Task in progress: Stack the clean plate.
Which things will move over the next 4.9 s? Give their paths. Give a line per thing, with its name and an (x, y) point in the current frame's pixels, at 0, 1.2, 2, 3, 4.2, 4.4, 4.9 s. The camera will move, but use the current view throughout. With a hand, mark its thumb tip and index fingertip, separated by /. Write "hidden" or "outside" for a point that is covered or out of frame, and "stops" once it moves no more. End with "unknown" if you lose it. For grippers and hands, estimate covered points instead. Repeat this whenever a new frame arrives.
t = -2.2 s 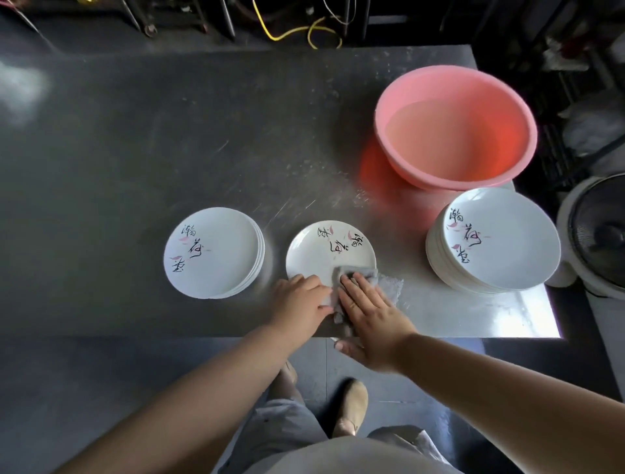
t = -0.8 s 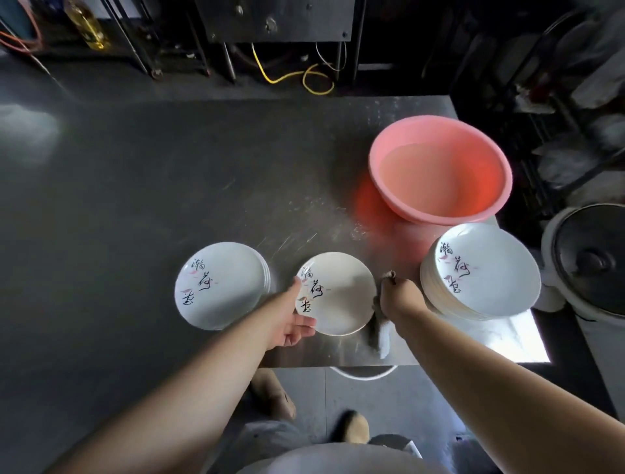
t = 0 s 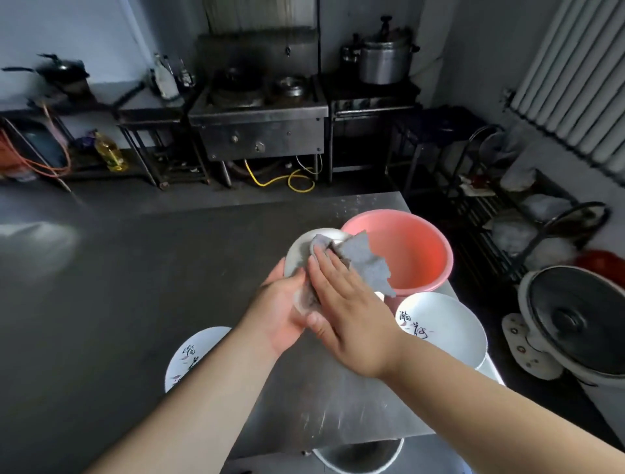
white plate with calligraphy: (327, 269) (323, 224) (259, 207) (216, 160) (234, 185) (252, 174) (330, 176)
gray cloth: (357, 262) (373, 258) (278, 143) (252, 171) (260, 159) (255, 178) (368, 169)
left hand: (307, 269)/(319, 250) (279, 226)/(287, 194) (213, 195)/(230, 159) (175, 161)/(190, 135) (184, 156)/(227, 148) (203, 161)/(247, 164) (296, 180)/(332, 177)
right hand: (308, 310)/(315, 260) (351, 325)/(357, 250) (277, 166)/(273, 118) (235, 198)/(273, 151) (252, 179)/(285, 138) (227, 208)/(278, 158) (352, 183)/(377, 153)

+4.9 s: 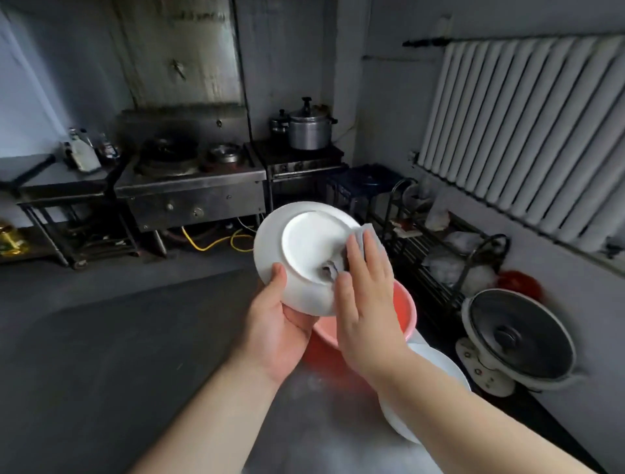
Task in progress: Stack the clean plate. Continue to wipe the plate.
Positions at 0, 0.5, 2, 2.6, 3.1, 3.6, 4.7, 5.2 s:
white plate with calligraphy: (311, 258) (418, 359) (427, 390) (431, 383) stops
white plate with calligraphy: outside outside outside outside outside outside (315, 473) (316, 467)
gray cloth: (353, 252) (517, 384) (461, 356) (307, 420) (294, 462) outside (334, 446) (330, 455)
left hand: (281, 268)/(314, 259) (392, 327)/(398, 321) (393, 385)/(368, 362) outside outside outside outside/(275, 472) outside/(273, 473)
right hand: (344, 270)/(355, 234) (456, 323)/(467, 353) (459, 353)/(471, 357) (292, 424)/(301, 407) outside/(240, 466) (257, 458)/(266, 468) (316, 462)/(309, 438) outside

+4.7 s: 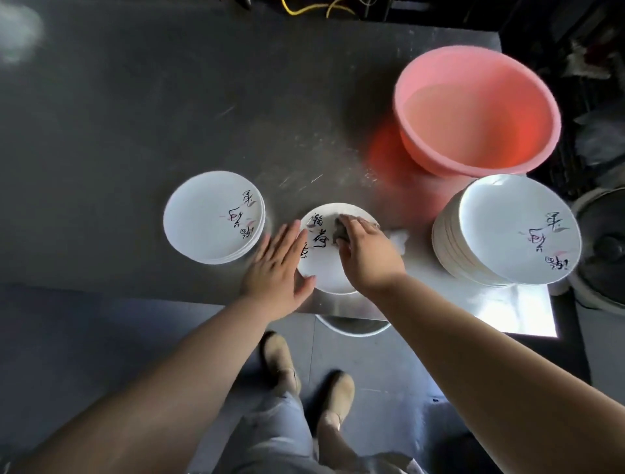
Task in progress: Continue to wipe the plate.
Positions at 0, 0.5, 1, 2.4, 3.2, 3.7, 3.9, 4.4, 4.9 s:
white plate with calligraphy: (338, 248) (340, 244) (339, 246) (340, 245) (338, 242) (334, 243) (332, 240) stops
gray cloth: (366, 237) (358, 241) (361, 254) (380, 256) (375, 247) (377, 255) (380, 260) (372, 244) (375, 253)
left hand: (311, 276)/(301, 230) (311, 275)/(298, 232) (311, 275)/(302, 234) (313, 274)/(300, 232) (321, 279)/(297, 240) (310, 290)/(303, 273) (314, 284)/(307, 274) (315, 286)/(311, 245) (324, 287)/(317, 256)
right hand: (343, 239)/(343, 220) (323, 278)/(313, 249) (332, 302)/(324, 263) (346, 281)/(363, 241) (348, 266)/(365, 230) (341, 280)/(359, 245) (343, 284)/(354, 249) (352, 270)/(357, 236) (338, 283)/(354, 243)

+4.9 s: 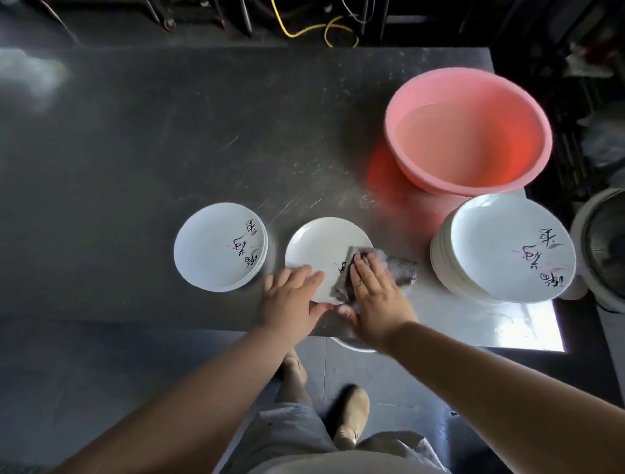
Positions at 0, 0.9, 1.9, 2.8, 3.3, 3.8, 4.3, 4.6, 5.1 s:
white plate with calligraphy: (330, 260) (324, 253) (337, 190) (398, 77) (500, 140) (557, 133) (621, 215) outside outside
gray cloth: (374, 274) (353, 285) (395, 204) (490, 43) (572, 82) outside hidden outside outside
left hand: (327, 308)/(319, 278) (317, 294)/(323, 286) (283, 183)/(287, 182) (353, 73)/outside (445, 132)/(433, 24) (494, 110)/outside (554, 174)/outside (572, 250)/(609, 36) (498, 146)/outside
right hand: (339, 305)/(354, 264) (332, 312)/(332, 278) (416, 190)/(396, 188) (412, 175)/(396, 50) (519, 209)/(538, 27) (601, 268)/outside unknown

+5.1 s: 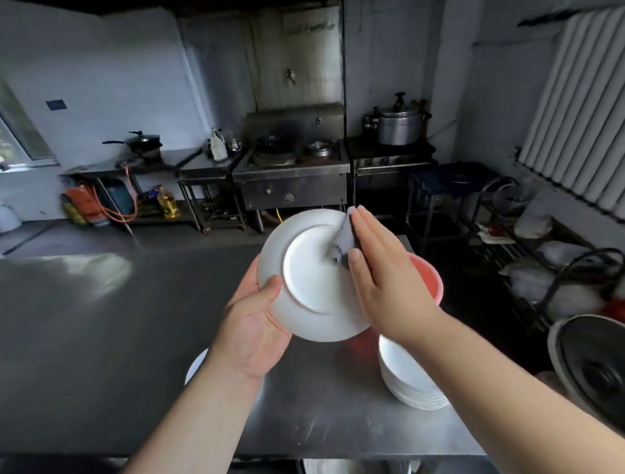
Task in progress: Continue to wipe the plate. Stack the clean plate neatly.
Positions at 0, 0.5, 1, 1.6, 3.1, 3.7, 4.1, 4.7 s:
white plate with calligraphy: (321, 275) (325, 265) (307, 264) (329, 258) (331, 243) (404, 323) (441, 324) (425, 355)
gray cloth: (346, 239) (363, 267) (342, 278) (362, 235) (342, 253) (495, 380) (506, 360) (466, 346)
left hand: (285, 275)/(293, 242) (300, 274)/(297, 244) (279, 262)/(306, 257) (300, 255)/(317, 245) (314, 245)/(333, 239) (379, 295)/(395, 290) (396, 288)/(425, 299) (393, 339)/(381, 334)
right hand: (355, 248)/(360, 210) (358, 290)/(378, 243) (324, 316)/(354, 261) (374, 232)/(367, 215) (315, 279)/(337, 249) (450, 311)/(454, 339) (489, 309)/(481, 329) (465, 349)/(459, 344)

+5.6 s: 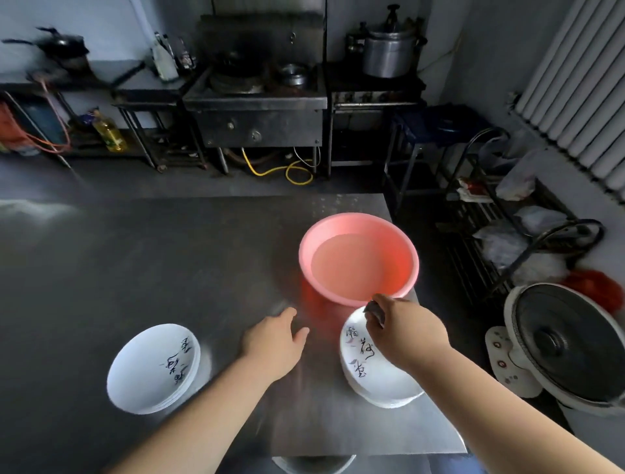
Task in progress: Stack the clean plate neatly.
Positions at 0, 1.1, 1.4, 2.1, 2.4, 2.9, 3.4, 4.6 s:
white plate with calligraphy: (151, 368) (157, 366) (167, 359) (259, 382) stops
gray cloth: (374, 312) (201, 381) (217, 373) (303, 410) (279, 348) (267, 364) (273, 379) (286, 382)
left hand: (304, 322)/(295, 307) (113, 376)/(111, 373) (124, 365)/(123, 357) (224, 396)/(221, 385) (227, 402)/(220, 374) (236, 410)/(223, 367) stops
right hand: (374, 311)/(382, 317) (199, 347)/(204, 347) (213, 347)/(216, 350) (298, 370)/(302, 373) (280, 353)/(277, 348) (240, 395)/(240, 368) (252, 424)/(243, 395) (243, 434)/(266, 385)

